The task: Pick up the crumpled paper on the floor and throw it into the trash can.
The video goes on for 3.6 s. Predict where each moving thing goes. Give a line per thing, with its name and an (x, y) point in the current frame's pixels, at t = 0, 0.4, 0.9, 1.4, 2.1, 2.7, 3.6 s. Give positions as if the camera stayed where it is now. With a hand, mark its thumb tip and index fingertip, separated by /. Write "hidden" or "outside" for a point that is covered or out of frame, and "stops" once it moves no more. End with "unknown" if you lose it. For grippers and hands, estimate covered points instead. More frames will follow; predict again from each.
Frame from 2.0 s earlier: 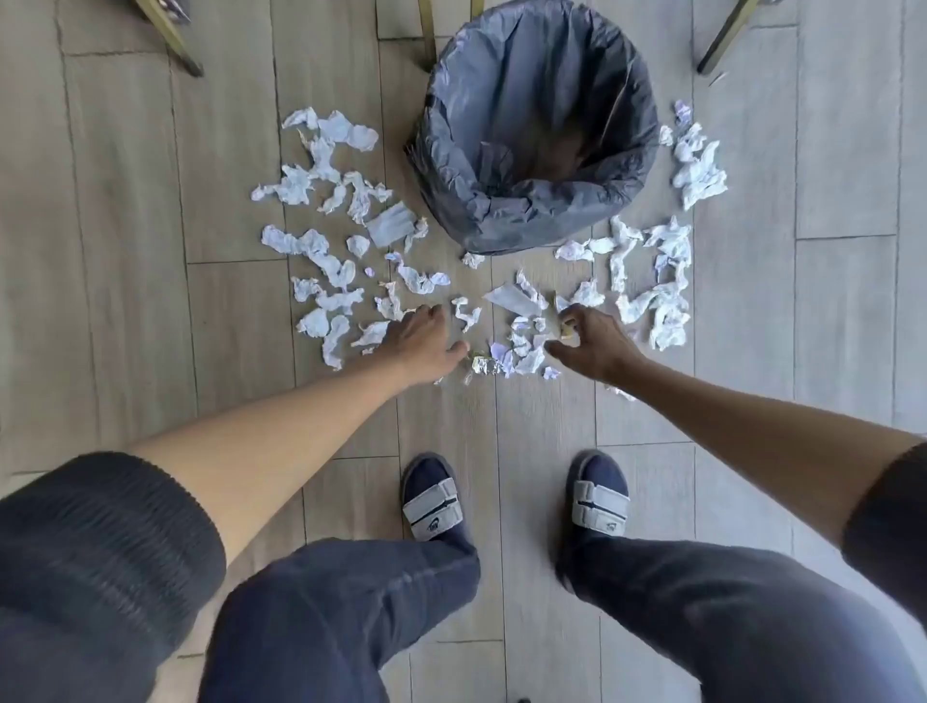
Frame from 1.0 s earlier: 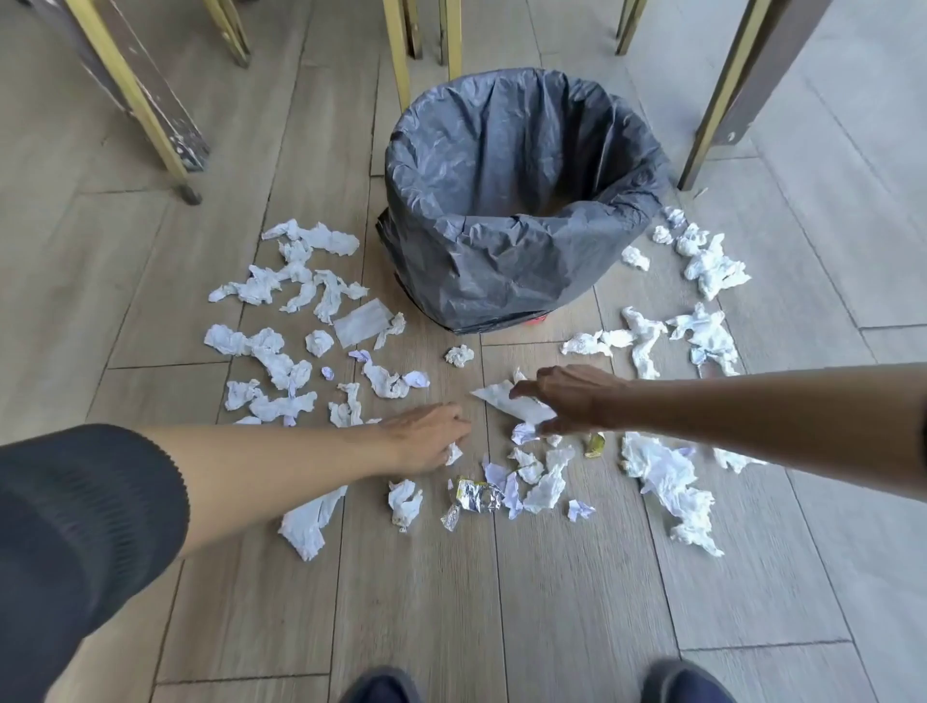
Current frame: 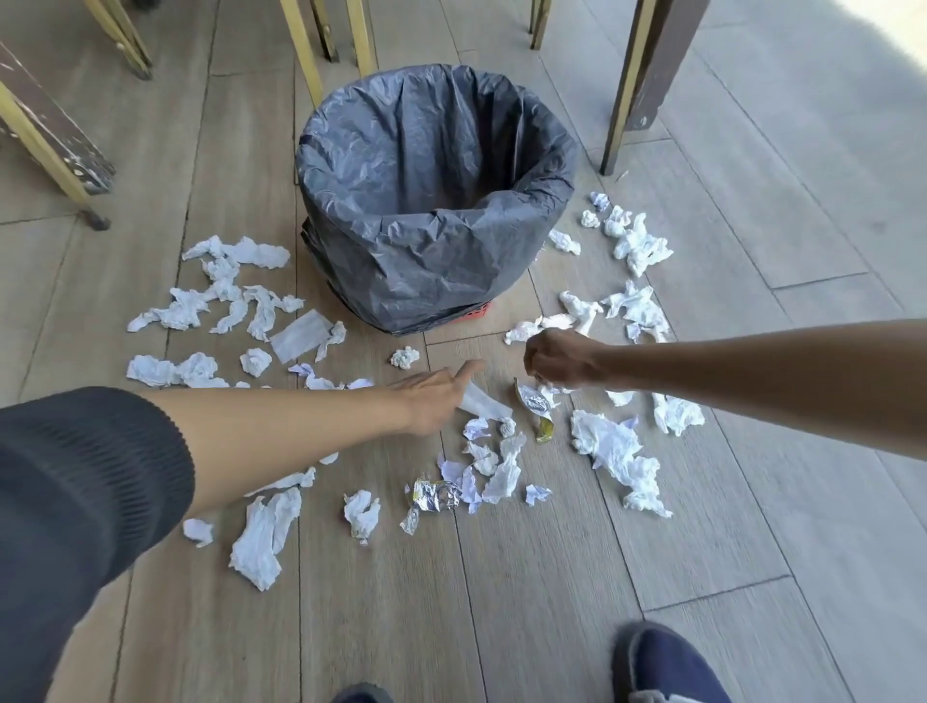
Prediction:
flat white paper strip: (485, 404) (438, 426) (399, 453) (432, 461) (378, 402) (411, 170) hidden
gold and silver wrapper: (537, 407) (536, 398) (505, 383) (476, 374) (410, 356) (460, 103) hidden
left hand: (444, 402)/(473, 360) (457, 411)/(436, 414) (430, 434)/(417, 422) (440, 472)/(430, 475) (405, 373)/(403, 391) (408, 119)/(384, 144) (441, 359)/(440, 353)
right hand: (541, 362)/(539, 377) (532, 406)/(556, 383) (503, 393)/(540, 395) (524, 407)/(525, 410) (380, 294)/(440, 319) (481, 50)/(460, 99) (480, 335)/(486, 359)

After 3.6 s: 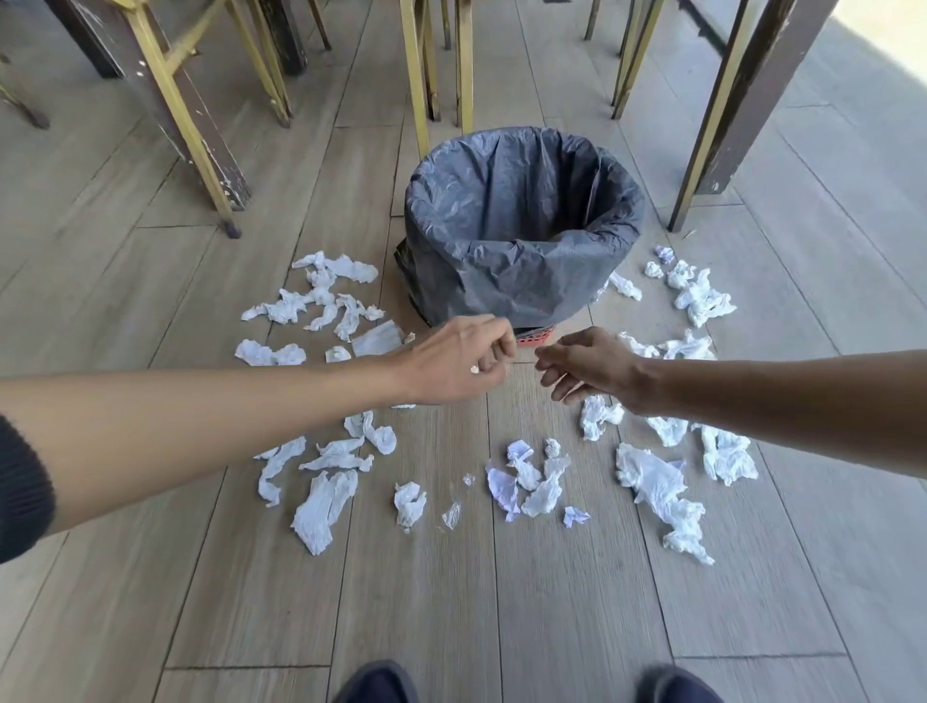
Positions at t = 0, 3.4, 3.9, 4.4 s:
crumpled lilac paper: (503, 490) (505, 494) (489, 485) (485, 459)
left hand: (504, 364)/(504, 359) (496, 482)/(516, 464) (505, 484)/(461, 480) (480, 466)/(469, 459)
right hand: (540, 351)/(542, 374) (566, 453)/(572, 436) (548, 460)/(549, 455) (556, 467)/(580, 470)

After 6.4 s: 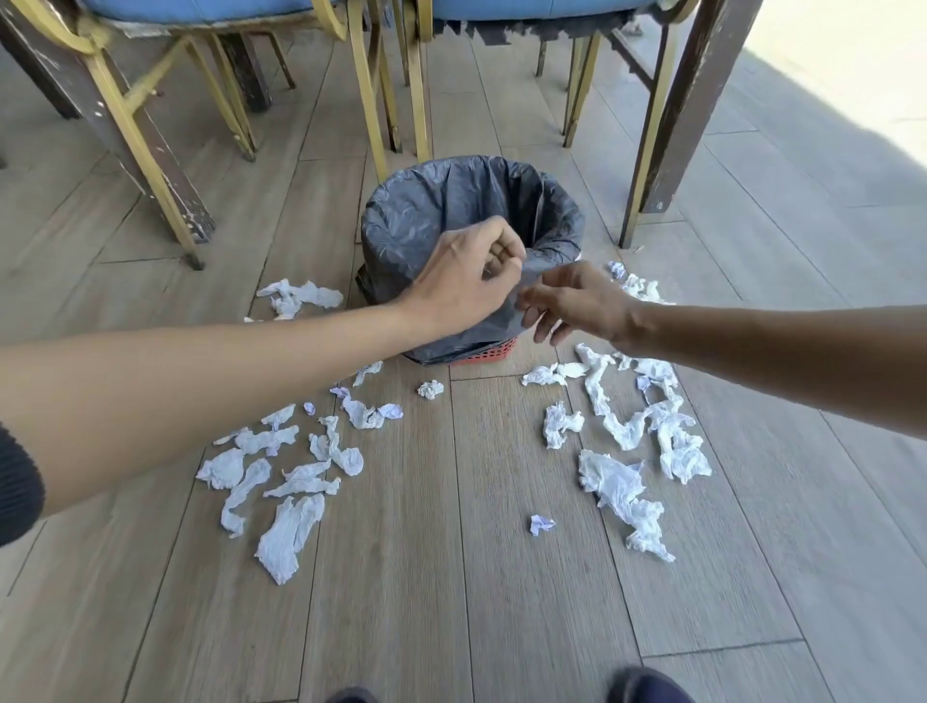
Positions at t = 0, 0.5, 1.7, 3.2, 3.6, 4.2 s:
small lilac paper scrap: (540, 525) (540, 525) (546, 460) hidden hidden hidden
short twisted white tissue: (543, 375) (543, 375) (543, 375) (543, 375) (533, 388) (514, 413)
left hand: (513, 262)/(515, 261) (466, 405)/(468, 401) (548, 462)/(549, 459) (519, 391)/(530, 371) unknown
right hand: (525, 297)/(523, 316) (594, 447)/(589, 428) (597, 383)/(611, 381) (574, 426)/(571, 414) (598, 429)/(601, 423) (568, 390)/(559, 382)

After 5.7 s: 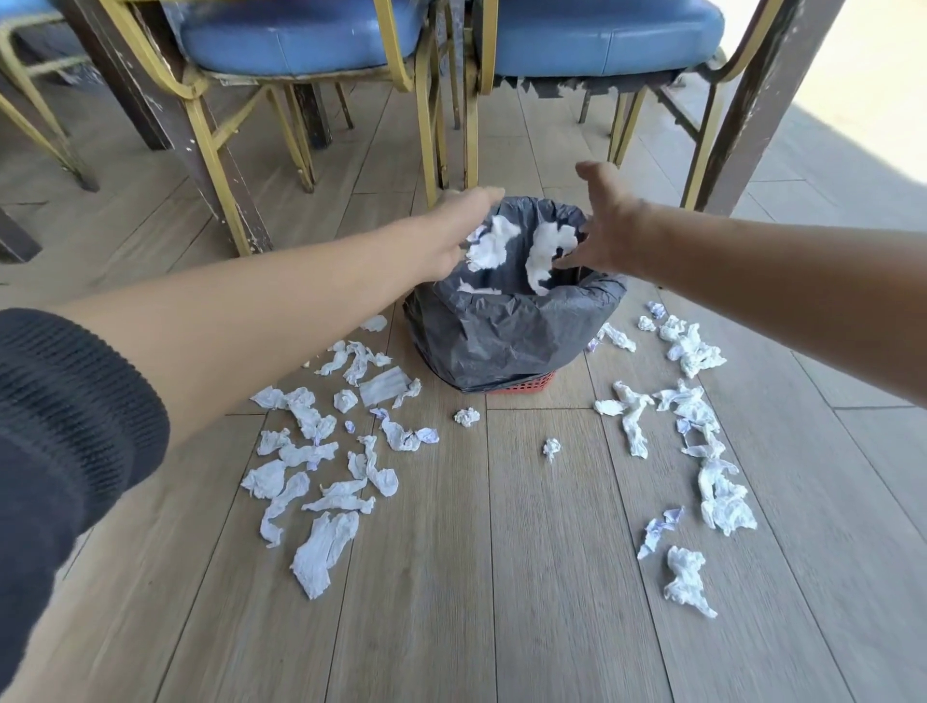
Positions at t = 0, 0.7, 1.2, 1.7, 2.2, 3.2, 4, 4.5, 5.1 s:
curled white tissue: (377, 471) (377, 471) (377, 471) (387, 478) (408, 475) hidden hidden hidden hidden
left hand: (508, 196)/(472, 204) (388, 357)/(382, 358) (303, 547)/(314, 526) (287, 591)/(295, 577) (311, 536)/(307, 546) (323, 507)/(304, 526) (338, 511)/(332, 509) (333, 530)/(309, 549) (388, 452)/(358, 479)
right hand: (572, 169)/(580, 205) (453, 372)/(452, 376) (402, 474)/(397, 466) (399, 491)/(374, 473) (431, 489)/(418, 476) (423, 436)/(435, 420) (426, 429)/(438, 429) (402, 440)/(398, 419) (421, 427)/(432, 432)

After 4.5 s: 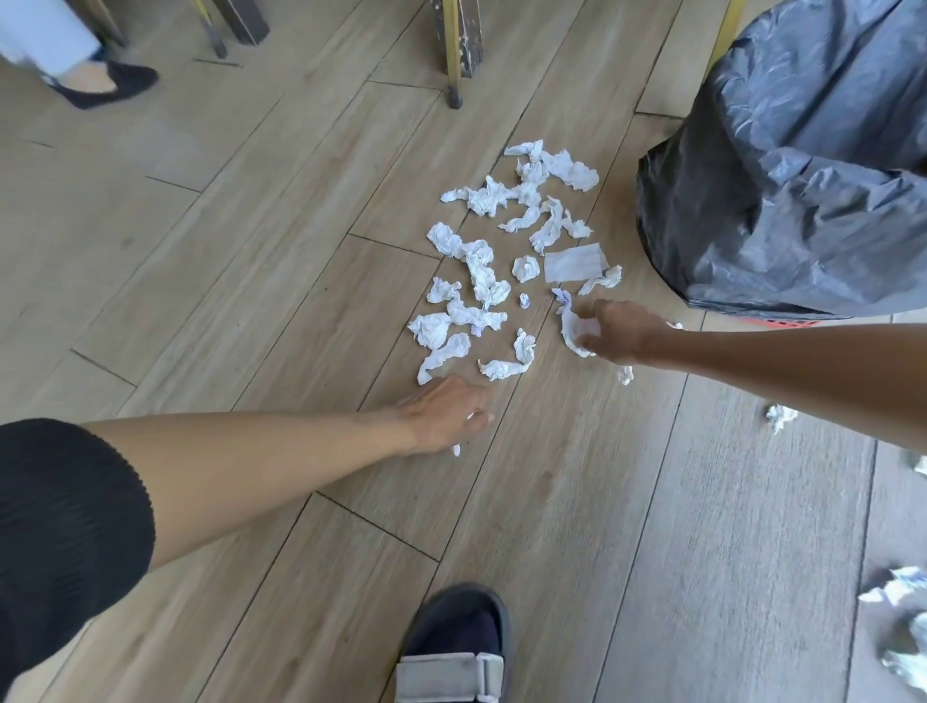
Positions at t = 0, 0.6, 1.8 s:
twisted white and lilac paper: (577, 330) (607, 325) outside
left hand: (486, 409)/(460, 418) (574, 355)/(532, 373) outside
right hand: (581, 338)/(581, 311) (623, 336)/(637, 348) outside

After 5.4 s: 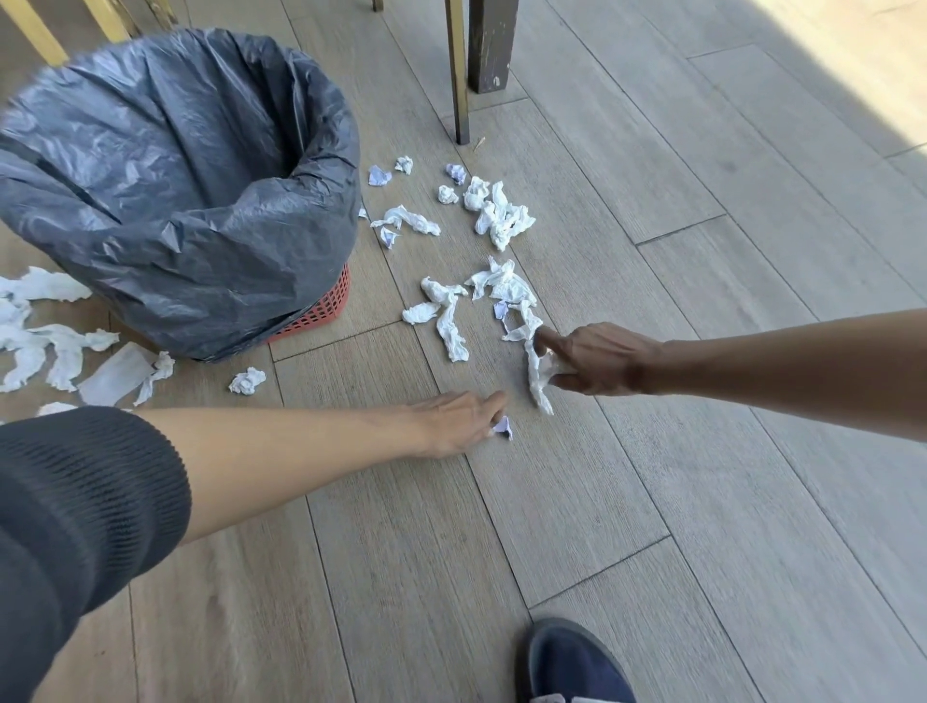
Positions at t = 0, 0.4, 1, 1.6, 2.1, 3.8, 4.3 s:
twisted lilac paper strip: (501, 428) (488, 439) (372, 360) (56, 148) (43, 153) hidden hidden
long white tissue strip: hidden hidden (456, 361) (210, 118) (175, 136) hidden hidden
long twisted white tissue: (450, 332) (450, 332) (450, 332) (450, 332) (450, 332) (443, 337) (412, 356)
left hand: (488, 429)/(488, 419) (491, 446)/(490, 427) (434, 398)/(414, 408) (171, 124)/(174, 157) (89, 67)/(108, 90) (434, 359)/(439, 346) (409, 361)/(402, 354)

